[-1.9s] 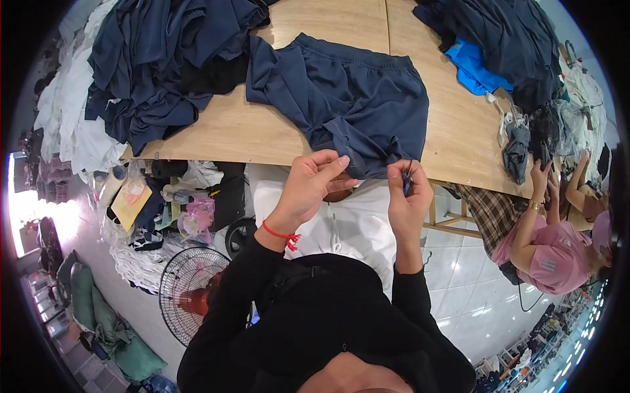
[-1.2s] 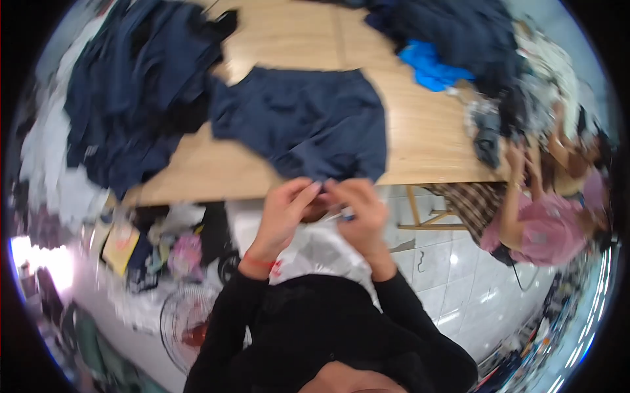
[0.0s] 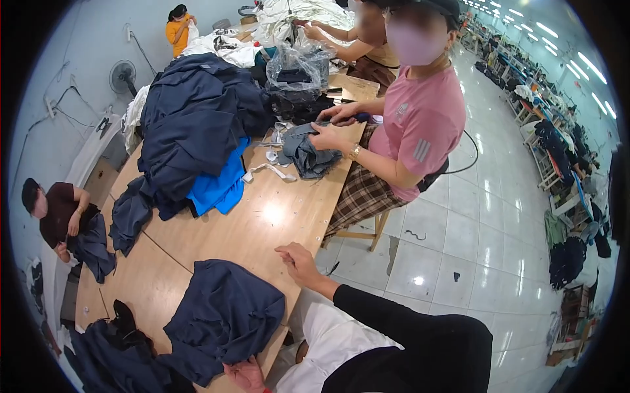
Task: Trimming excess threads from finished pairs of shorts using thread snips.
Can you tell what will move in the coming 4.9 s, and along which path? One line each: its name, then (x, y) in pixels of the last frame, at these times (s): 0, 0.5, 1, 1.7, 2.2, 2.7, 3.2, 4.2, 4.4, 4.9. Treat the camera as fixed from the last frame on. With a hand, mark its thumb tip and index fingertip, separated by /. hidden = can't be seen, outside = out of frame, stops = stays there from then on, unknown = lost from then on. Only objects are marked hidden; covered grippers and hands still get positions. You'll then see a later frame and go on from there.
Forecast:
navy blue shorts: (222, 316) (222, 312) (225, 313) (222, 312) (223, 311) (221, 314) (222, 313) (215, 330) (210, 339) (210, 355)
blue-handled thread snips: (290, 258) (286, 262) (285, 265) (286, 261) (286, 260) (282, 265) (283, 265) (306, 276) (311, 312) (282, 359)
left hand: (226, 358)/(226, 356) (219, 360)/(221, 347) (222, 359)/(224, 348) (225, 360)/(227, 349) (223, 359)/(225, 347) (225, 360)/(227, 349) (226, 360)/(227, 348) (231, 368)/(233, 364) (247, 368)/(248, 361) (251, 371)/(256, 365)
right hand: (281, 254)/(278, 250) (273, 254)/(284, 260) (281, 253)/(281, 248) (282, 254)/(279, 249) (282, 252)/(278, 246) (278, 253)/(277, 249) (278, 252)/(278, 249) (290, 283)/(289, 282) (294, 324)/(288, 319) (264, 362)/(259, 362)

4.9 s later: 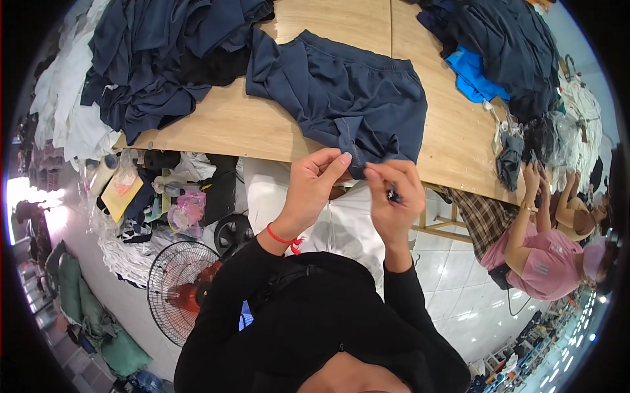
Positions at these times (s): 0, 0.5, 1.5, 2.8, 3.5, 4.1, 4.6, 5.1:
navy blue shorts: (349, 98) (330, 94) (345, 97) (350, 101) (349, 98) (349, 100) (348, 98) (339, 91)
blue-handled thread snips: (392, 193) (384, 177) (398, 170) (382, 176) (391, 173) (379, 171) (417, 174) (444, 193)
left hand: (345, 156)/(353, 159) (345, 156)/(348, 162) (345, 150)/(351, 155) (353, 158)/(358, 162) (346, 149)/(350, 156) (347, 153)/(351, 160) (342, 150)/(347, 158) (263, 130)/(255, 122)
right hand: (370, 170)/(375, 165) (367, 180)/(382, 166) (385, 172)/(401, 157) (370, 181)/(386, 170) (382, 174)/(395, 165) (364, 170)/(382, 170) (405, 165)/(420, 165) (433, 181)/(431, 184)

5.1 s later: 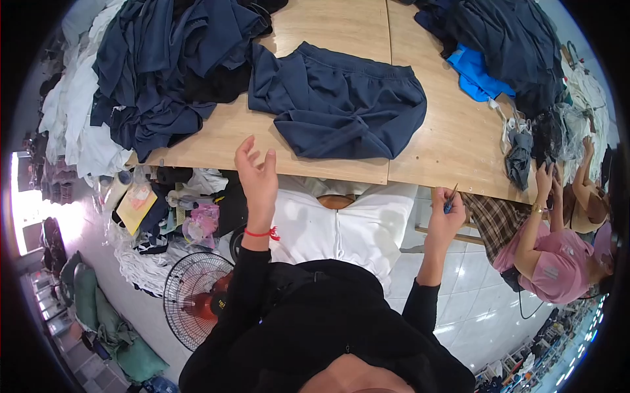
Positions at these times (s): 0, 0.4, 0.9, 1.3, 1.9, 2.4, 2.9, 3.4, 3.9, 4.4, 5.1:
navy blue shorts: (340, 103) (342, 105) (340, 104) (304, 90) (288, 104) (283, 101) (345, 96) (352, 98) (340, 106) (343, 112) (344, 119)
blue-handled thread snips: (450, 199) (438, 192) (432, 192) (435, 189) (456, 214) (430, 183) (468, 210) (385, 137) (382, 168) (345, 102) (396, 174)
left hand: (267, 147)/(259, 139) (353, 140)/(352, 135) (326, 154)/(345, 138) (307, 124)/(295, 91) (295, 131)/(298, 116) (328, 147)/(320, 136) (282, 146)/(275, 134) (301, 143)/(300, 135) (280, 142)/(283, 131) (288, 156)/(285, 152) (293, 153)/(290, 145)
right hand: (438, 188)/(436, 191) (426, 184)/(424, 179) (421, 183)/(420, 179) (424, 181)/(422, 179) (448, 203)/(446, 202) (417, 175)/(414, 173) (462, 198)/(458, 196) (369, 126)/(367, 121) (379, 162)/(381, 154) (340, 110)/(357, 102) (388, 171)/(393, 173)

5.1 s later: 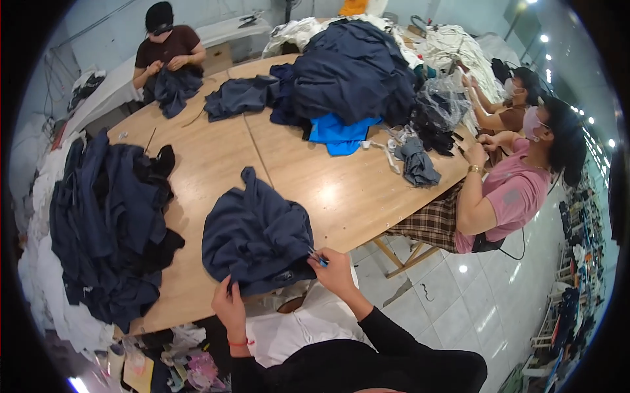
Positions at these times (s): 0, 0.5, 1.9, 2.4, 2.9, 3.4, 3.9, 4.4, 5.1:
navy blue shorts: (258, 239) (260, 254) (264, 250) (262, 262) (265, 261) (265, 262) (277, 251) (267, 263) (261, 266)
blue-handled thread snips: (318, 257) (367, 208) (378, 226) (372, 218) (372, 222) (371, 222) (353, 224) (333, 235) (323, 272)
left hand: (236, 284)/(230, 279) (187, 278)/(194, 280) (175, 290)/(201, 268) (175, 293)/(192, 292) (176, 294)/(192, 299) (175, 295)/(192, 302) (244, 275)/(232, 259) (280, 263)/(293, 270) (259, 269)/(272, 273)
right hand: (311, 259)/(315, 258) (362, 214)/(351, 207) (372, 220)/(368, 207) (368, 225)/(356, 218) (365, 228)/(356, 225) (365, 229)/(355, 226) (347, 229)/(337, 225) (315, 246)/(307, 244) (298, 280)/(295, 259)

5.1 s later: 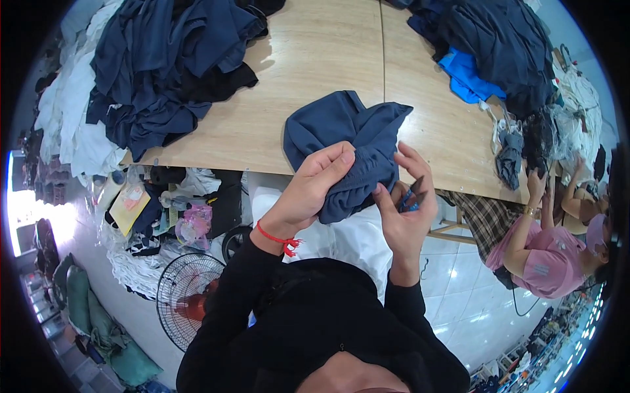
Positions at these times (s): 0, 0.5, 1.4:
navy blue shorts: (349, 147) (342, 145) (254, 179)
blue-handled thread snips: (411, 196) (404, 170) (331, 119)
left hand: (350, 150)/(360, 163) (357, 187)/(354, 148) (220, 175)/(193, 155)
right hand: (377, 187)/(392, 162) (375, 162)/(377, 174) (300, 112)/(290, 117)

